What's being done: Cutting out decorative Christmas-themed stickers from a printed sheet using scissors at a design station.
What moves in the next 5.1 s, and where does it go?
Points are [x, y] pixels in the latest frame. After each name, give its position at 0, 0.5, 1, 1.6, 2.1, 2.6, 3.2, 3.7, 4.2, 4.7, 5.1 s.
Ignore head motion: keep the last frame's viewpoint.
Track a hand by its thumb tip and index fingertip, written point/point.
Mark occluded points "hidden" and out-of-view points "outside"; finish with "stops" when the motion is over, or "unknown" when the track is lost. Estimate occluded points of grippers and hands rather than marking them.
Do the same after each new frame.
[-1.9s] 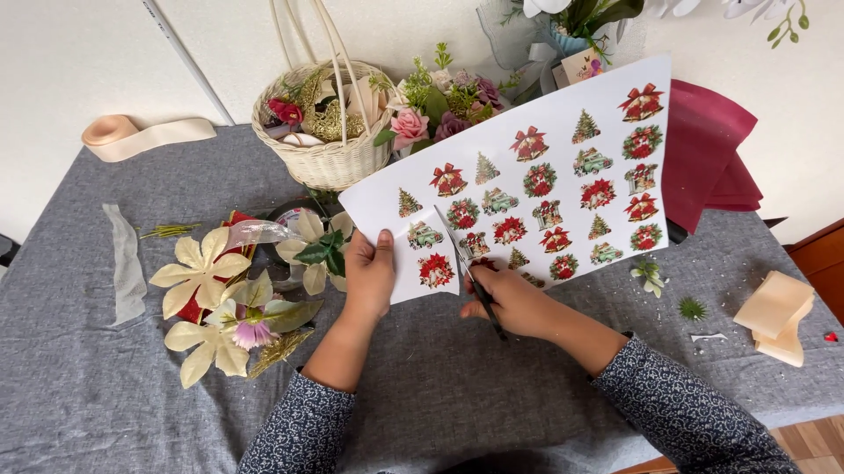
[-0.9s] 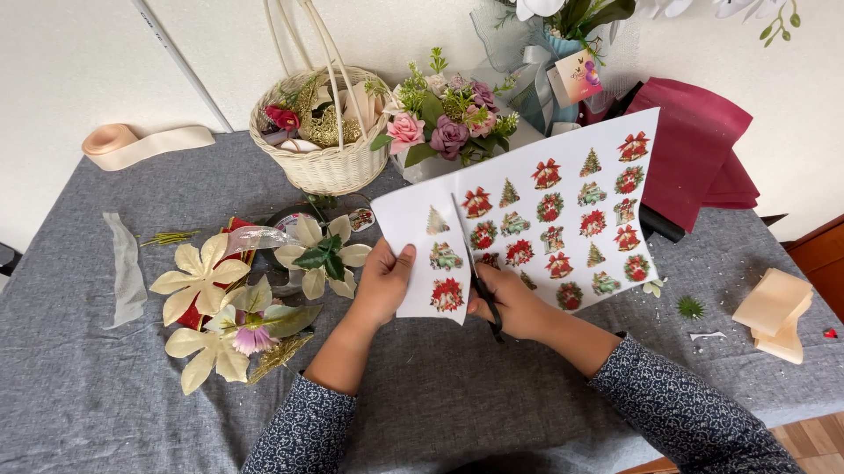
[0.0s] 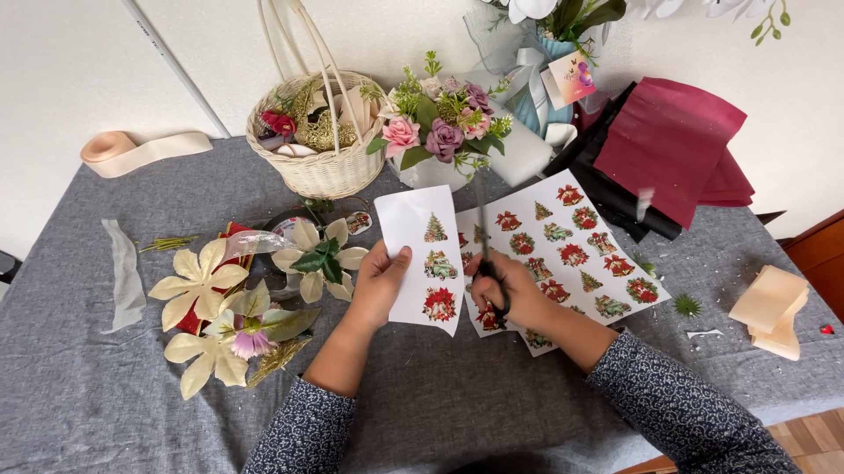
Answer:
black-handled scissors: [485, 261] [530, 231] [554, 227] [520, 253] [520, 252] [519, 252] [499, 257] [499, 257] [482, 275] [471, 288] [470, 287]
paper piece with red poinsettia wreath sticker: [439, 303] [437, 337] [418, 251] [383, 239] [391, 205] [398, 195] [408, 165] [407, 166] [355, 171] [364, 174] [367, 173]
paper piece with Christmas tree sticker: [434, 228] [476, 281] [481, 242] [445, 257] [431, 261] [431, 254] [420, 235] [420, 236] [394, 231] [403, 235] [405, 237]
paper piece with green car sticker: [439, 266] [458, 308] [451, 247] [416, 248] [412, 234] [416, 227] [413, 202] [414, 203] [377, 202] [385, 207] [386, 206]
left hand: [405, 249]/[412, 252] [431, 280]/[437, 252] [440, 269]/[442, 273] [448, 270]/[448, 284] [424, 265]/[435, 267] [454, 273]/[438, 258] [424, 255]/[421, 251] [424, 255]/[421, 252] [401, 246]/[401, 242] [412, 249]/[409, 244] [426, 257]/[412, 243]
right hand: [475, 279]/[470, 284] [488, 247]/[503, 237] [503, 225]/[528, 228] [470, 267]/[494, 262] [475, 265]/[493, 259] [474, 265]/[492, 261] [468, 277]/[470, 264] [469, 277]/[471, 265] [456, 299]/[467, 283] [449, 315]/[458, 301] [447, 314]/[459, 305]

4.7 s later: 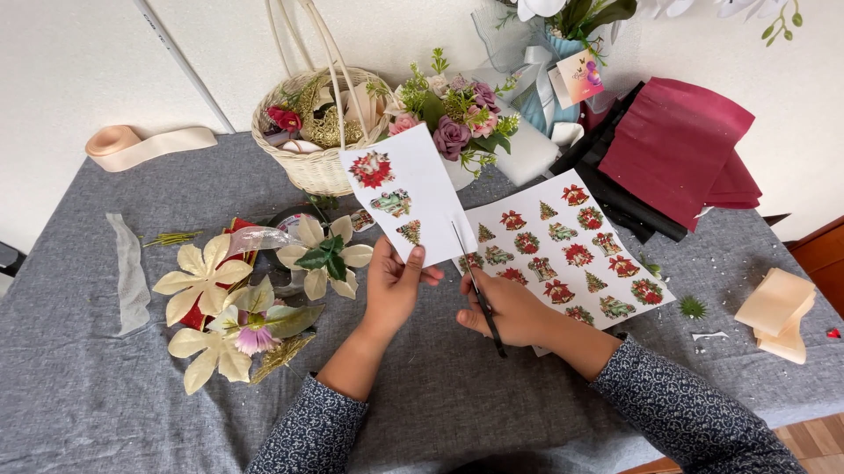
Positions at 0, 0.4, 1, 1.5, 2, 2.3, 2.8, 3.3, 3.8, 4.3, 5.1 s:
black-handled scissors: [476, 286] [476, 285] [474, 286] [513, 253] [539, 236] [536, 237] [521, 250] [489, 279] [527, 242] [474, 301] [471, 293]
paper piece with red poinsettia wreath sticker: [371, 170] [373, 169] [374, 171] [361, 245] [394, 258] [389, 259] [374, 265] [359, 262] [395, 245] [362, 240] [398, 257]
paper piece with Christmas tree sticker: [409, 232] [410, 234] [407, 235] [425, 258] [463, 266] [461, 254] [449, 248] [430, 235] [468, 241] [429, 213] [473, 237]
paper piece with green car sticker: [392, 203] [392, 202] [391, 205] [397, 252] [431, 263] [427, 254] [413, 254] [395, 247] [433, 241] [396, 226] [437, 245]
left hand: [418, 246]/[414, 241] [431, 254]/[418, 240] [424, 255]/[411, 236] [445, 271]/[440, 259] [459, 265]/[451, 274] [441, 254]/[444, 264] [441, 258]/[444, 262] [425, 253]/[431, 257] [430, 253]/[434, 259] [399, 238]/[404, 242] [439, 261]/[434, 259]
right hand: [454, 313]/[462, 298] [453, 311]/[464, 302] [452, 314]/[468, 304] [469, 274]/[480, 260] [496, 248]/[508, 232] [499, 242]/[504, 233] [480, 266]/[489, 256] [465, 296]/[466, 287] [493, 253]/[497, 254] [449, 329]/[455, 301] [452, 322]/[460, 316]

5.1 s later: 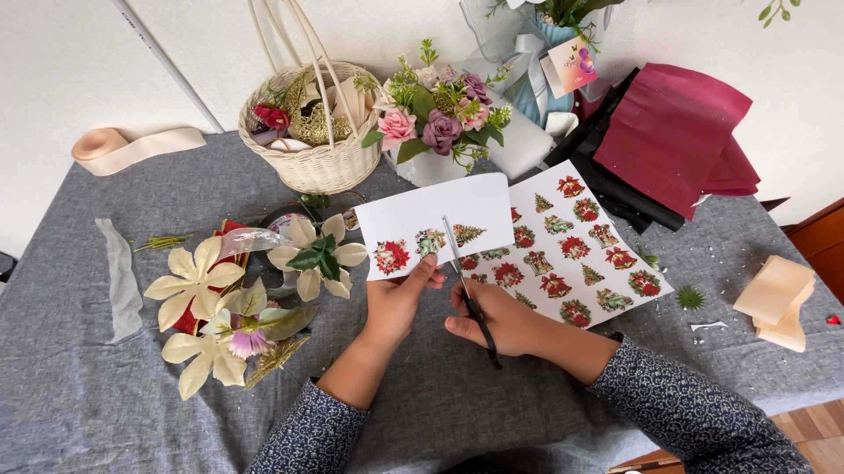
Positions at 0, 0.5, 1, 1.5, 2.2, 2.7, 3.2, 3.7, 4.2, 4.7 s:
black-handled scissors: [466, 290] [464, 289] [462, 286] [465, 280] [467, 274] [471, 275] [473, 279] [502, 251] [466, 295] [463, 292]
paper piece with red poinsettia wreath sticker: [390, 255] [390, 256] [388, 255] [397, 259] [400, 254] [409, 259] [411, 259] [429, 246] [398, 234] [419, 240]
paper piece with Christmas tree sticker: [467, 233] [465, 231] [461, 229] [473, 242] [474, 240] [483, 250] [474, 249] stops
paper piece with green car sticker: [430, 242] [428, 242] [426, 240] [437, 248] [438, 246] [447, 255] [449, 255] [466, 247] [434, 219] [456, 229]
left hand: [432, 258]/[427, 257] [435, 261]/[430, 258] [431, 259]/[427, 256] [443, 263]/[436, 262] [444, 263]/[437, 261] [451, 273]/[448, 274] [453, 274]/[448, 275] [427, 256]/[432, 261] [398, 244]/[406, 248] [418, 253]/[423, 251]
right hand: [447, 320]/[455, 313] [447, 313]/[458, 313] [442, 317]/[461, 312] [447, 308]/[459, 309] [449, 299]/[457, 305] [448, 292]/[457, 307] [446, 294]/[462, 310] [470, 264]/[474, 275] [447, 315]/[455, 309] [448, 314]/[457, 319]

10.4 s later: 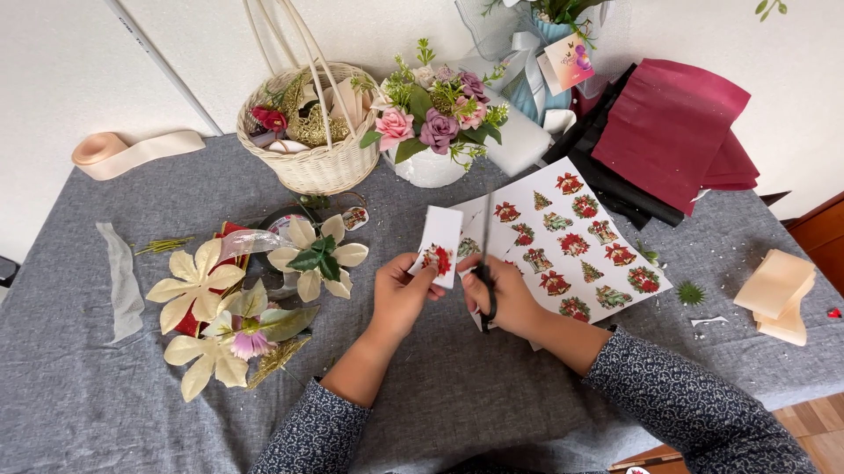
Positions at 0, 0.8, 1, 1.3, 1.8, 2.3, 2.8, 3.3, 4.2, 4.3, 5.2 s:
black-handled scissors: [483, 263] [504, 242] [492, 239] [480, 244] [473, 241] [474, 242] [484, 263] [479, 237] [468, 268] stops
paper piece with red poinsettia wreath sticker: [437, 258] [426, 255] [425, 264] [428, 267] [432, 268] [422, 254] [409, 242] [399, 228] [413, 224] [423, 228] [429, 232]
blank white paper offcut: [444, 222] [451, 237] [450, 255] [455, 258] [459, 260] [448, 241] [437, 218] [422, 205] [441, 195] [456, 201] [461, 206]
left hand: [433, 267]/[436, 266] [433, 262]/[428, 266] [428, 270]/[416, 265] [433, 275]/[415, 260] [439, 276]/[420, 256] [425, 261]/[417, 255] [414, 247]/[407, 247] [405, 231]/[404, 236] [422, 231]/[424, 237] [432, 235]/[431, 241] [441, 240]/[440, 244]
right hand: [461, 274]/[458, 276] [474, 264]/[488, 239] [498, 265]/[507, 235] [502, 268]/[497, 229] [477, 269]/[486, 237] [493, 249]/[486, 237] [503, 289]/[494, 260] [463, 266]/[478, 236] [453, 294]/[456, 284] [455, 295]/[457, 284] [455, 290]/[465, 295]

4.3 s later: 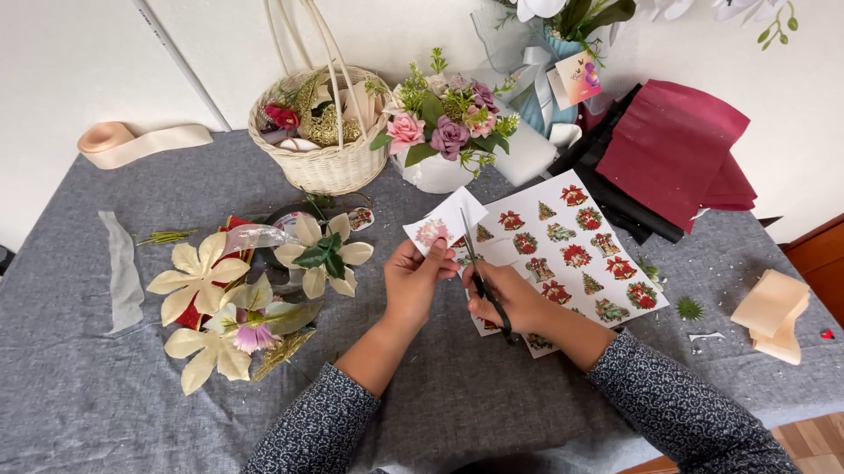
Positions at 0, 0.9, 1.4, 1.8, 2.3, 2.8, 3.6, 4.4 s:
paper piece with red poinsettia wreath sticker: [431, 233] [437, 238] [437, 233] [446, 242] [433, 231] [438, 230] [432, 232] [441, 234]
blank white paper offcut: [466, 208] [470, 213] [473, 212] [484, 226] [473, 237] [480, 234] [470, 243] [499, 254]
left hand: [440, 240]/[438, 247] [449, 245]/[448, 250] [433, 236]/[444, 249] [447, 245]/[452, 261] [425, 229]/[430, 246] [443, 242]/[446, 246] [443, 242]/[446, 256] [443, 245]/[446, 259]

